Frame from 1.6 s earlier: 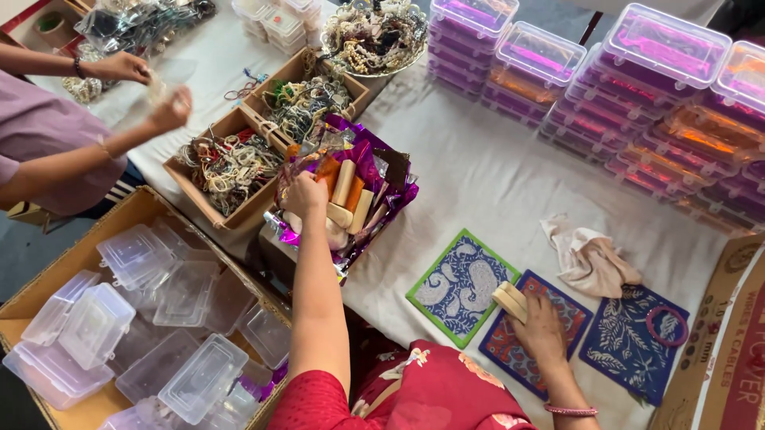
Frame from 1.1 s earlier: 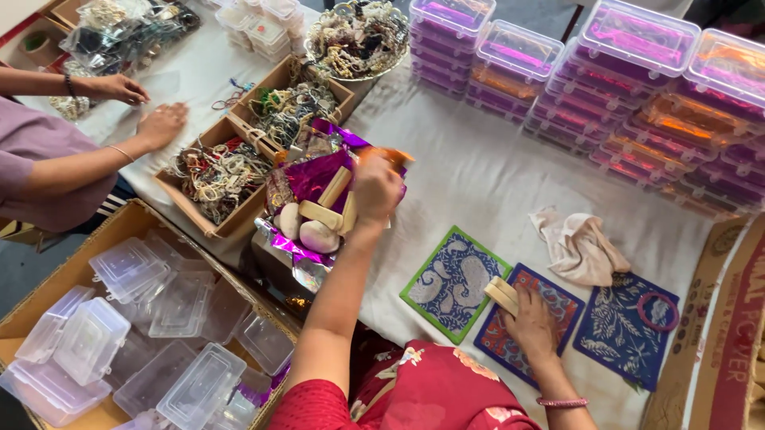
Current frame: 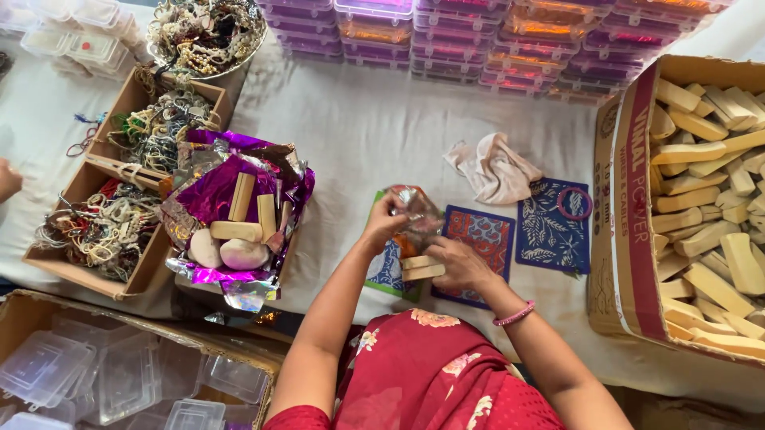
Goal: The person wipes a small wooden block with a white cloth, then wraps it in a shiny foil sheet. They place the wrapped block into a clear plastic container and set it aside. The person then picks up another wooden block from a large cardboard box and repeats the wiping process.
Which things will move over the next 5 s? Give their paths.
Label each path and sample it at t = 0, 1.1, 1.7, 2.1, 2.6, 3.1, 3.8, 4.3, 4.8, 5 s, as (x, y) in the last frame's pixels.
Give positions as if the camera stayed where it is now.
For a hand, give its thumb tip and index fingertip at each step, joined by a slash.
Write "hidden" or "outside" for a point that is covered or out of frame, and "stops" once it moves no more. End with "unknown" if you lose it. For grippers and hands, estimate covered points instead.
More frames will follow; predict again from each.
orange and silver foil sheet: (414, 217) (421, 213) (422, 219) (416, 215) (417, 207) (419, 208) (415, 205) (415, 200) stops
bunch of small wooden blocks: (422, 268) (419, 279) (416, 225) (415, 237) (426, 235) (430, 230) (423, 228) hidden hidden hidden
left hand: (415, 220)/(403, 213) (406, 230)/(396, 181) (410, 240)/(394, 183) (388, 210)/(390, 184) (422, 250)/(420, 228) (418, 239)/(411, 236) (415, 231)/(415, 224) (410, 207)/(408, 206) (422, 231)/(420, 215) (421, 237)/(417, 219)
right hand: (435, 280)/(429, 257) (433, 290)/(421, 264) (422, 242)/(423, 216) (423, 258)/(419, 218) (440, 250)/(447, 246) (440, 234)/(451, 230) (431, 251)/(430, 233) (432, 221)/(427, 214) (434, 204)/(435, 198) (426, 240)/(420, 222)

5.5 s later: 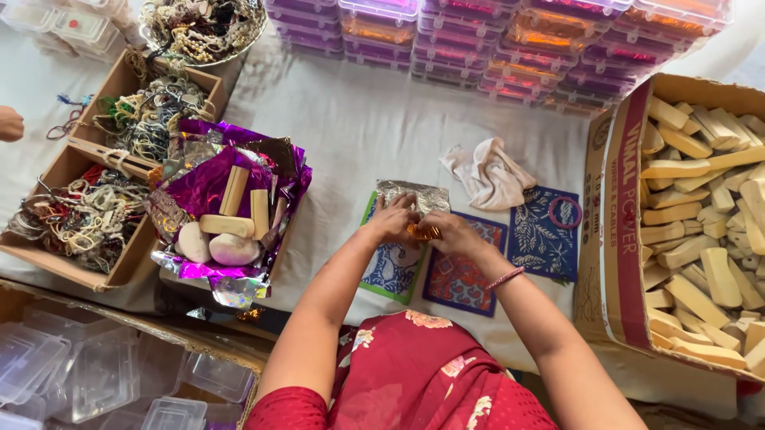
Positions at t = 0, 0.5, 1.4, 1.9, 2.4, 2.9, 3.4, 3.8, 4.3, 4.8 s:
clear plastic container: (173, 416) (173, 416) (173, 416) (173, 416) (173, 416) (173, 416) (173, 416) (173, 416) (173, 416) outside
left hand: (415, 251)/(420, 218) (419, 246)/(420, 204) (418, 211)/(414, 200) (412, 201)/(419, 196) (407, 210)/(409, 187) (403, 215)/(399, 216) (395, 219)/(398, 214) (390, 225)/(400, 210) (376, 229)/(381, 224) (154, 407)/(108, 429)
right hand: (431, 243)/(421, 227) (433, 231)/(424, 214) (422, 198)/(424, 178) (427, 210)/(420, 194) (430, 220)/(425, 207) (434, 225)/(428, 215) (440, 236)/(429, 217) (424, 240)/(421, 222) (430, 226)/(418, 215) (441, 222)/(437, 211)

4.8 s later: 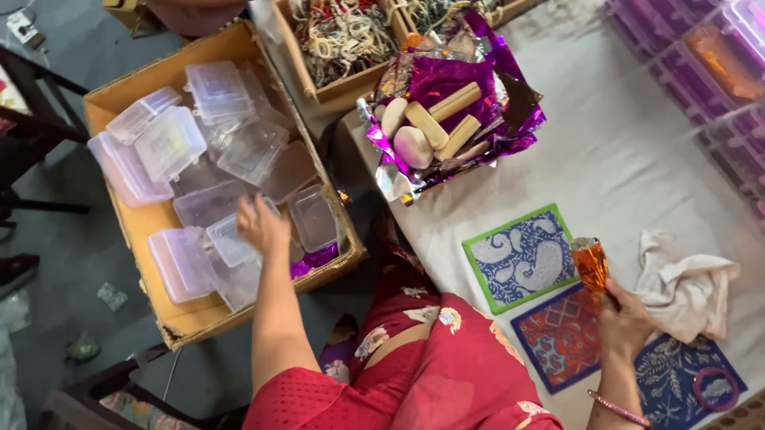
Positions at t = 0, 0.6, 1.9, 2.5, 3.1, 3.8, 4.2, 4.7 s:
orange and silver foil sheet: (592, 270) (595, 281) (646, 336) (603, 294) (595, 298) (602, 308) (606, 290) (606, 294)
clear plastic container: (240, 234) (263, 221) (613, 279) (596, 290) (600, 299) (603, 298) (622, 289) (615, 291)
left hand: (287, 207)/(258, 194) (265, 226)/(244, 249) (582, 294)/(633, 242) (566, 285)/(587, 238) (582, 287)/(605, 275) (591, 295)/(596, 280) (592, 283)/(598, 278) (599, 285)/(604, 282)
right hand: (601, 293)/(610, 281) (606, 304)/(612, 294) (650, 358)/(665, 350) (615, 307)/(618, 295) (599, 303)/(596, 287) (600, 303)/(596, 284) (614, 299)/(625, 290) (611, 307)/(626, 281)

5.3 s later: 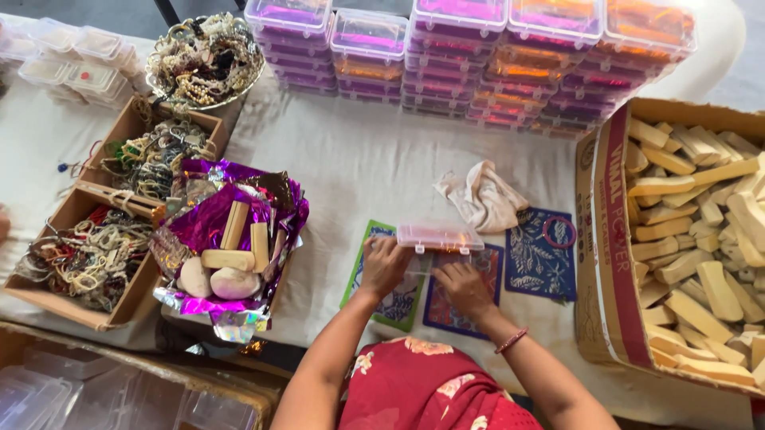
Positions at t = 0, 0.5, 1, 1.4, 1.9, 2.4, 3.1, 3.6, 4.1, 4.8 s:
orange and silver foil sheet: (440, 240) (402, 163) (417, 139) stops
clear plastic container: (440, 242) (403, 169) (416, 145) stops
small wooden block: hidden hidden hidden hidden hidden outside (753, 171) (748, 191) (480, 257) (437, 306)
left hand: (408, 254)/(407, 245) (399, 256)/(391, 255) (401, 255)/(391, 260) (382, 243)/(370, 230) (373, 232)/(350, 220) (418, 242)/(411, 221) (409, 240)/(398, 234) (406, 235)/(396, 231) (461, 221)/(480, 222) (433, 323)/(433, 278)
right hand: (440, 287)/(436, 271) (412, 193)/(406, 191) (413, 204)/(405, 194) (707, 181)/(712, 178) (658, 243)/(682, 231) (638, 228)/(673, 199) (736, 201)/(728, 193) (752, 204)/(749, 197) (562, 242)/(568, 233) (674, 200)/(684, 188)

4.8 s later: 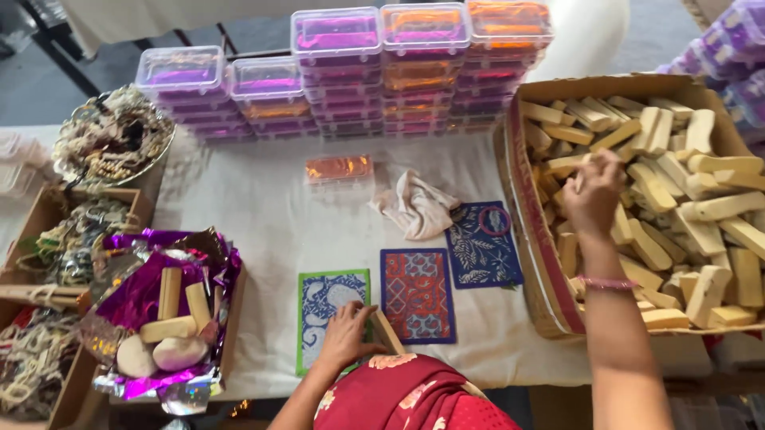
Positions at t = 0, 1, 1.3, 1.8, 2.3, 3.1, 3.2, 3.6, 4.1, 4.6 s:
white cloth: (415, 207) (358, 255) (402, 226) (390, 235) (369, 256) (388, 236) (379, 251) (408, 261) (397, 253) (377, 246)
small wooden block: (386, 331) (379, 278) (377, 263) (370, 269) (376, 271) (386, 273) (377, 294) (380, 266) (365, 280) (368, 282)
small wooden block: (583, 177) (428, 302) (428, 302) (428, 302) (428, 302) (428, 302) (428, 302) (403, 297) (374, 291) (348, 285)
left hand: (383, 351)/(375, 304) (360, 256)/(369, 246) (374, 256)/(378, 245) (369, 262)/(370, 247) (365, 264)/(374, 255) (382, 271)/(396, 275) (376, 267)/(389, 264) (384, 271)/(380, 255) (391, 268)/(405, 266) (352, 268)/(360, 261)
right hand: (570, 179)/(573, 168) (350, 271)/(356, 247) (398, 223)/(407, 216) (389, 245)/(402, 223) (363, 276)/(368, 255) (393, 234)/(392, 225) (383, 255)/(383, 241) (408, 258)/(413, 248) (402, 241)/(400, 248) (369, 239)/(374, 233)

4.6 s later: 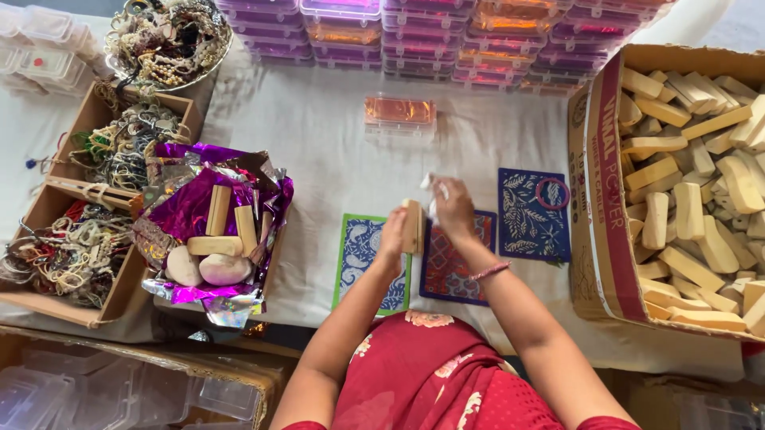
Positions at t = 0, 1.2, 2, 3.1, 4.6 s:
white cloth: (433, 195) (415, 211) (400, 219) (419, 236) (399, 214)
small wooden block: (420, 229) hidden hidden (390, 233) hidden
small wooden block: (410, 226) (410, 246) hidden (386, 235) hidden
left hand: (406, 212)/(414, 207) (415, 216)/(426, 220) (410, 208)/(420, 204) (381, 216)/(385, 213) (389, 214)/(419, 199)
right hand: (430, 185)/(434, 181) (419, 198)/(421, 200) (398, 226)/(400, 213) (408, 253)/(408, 218) (374, 250)/(374, 222)

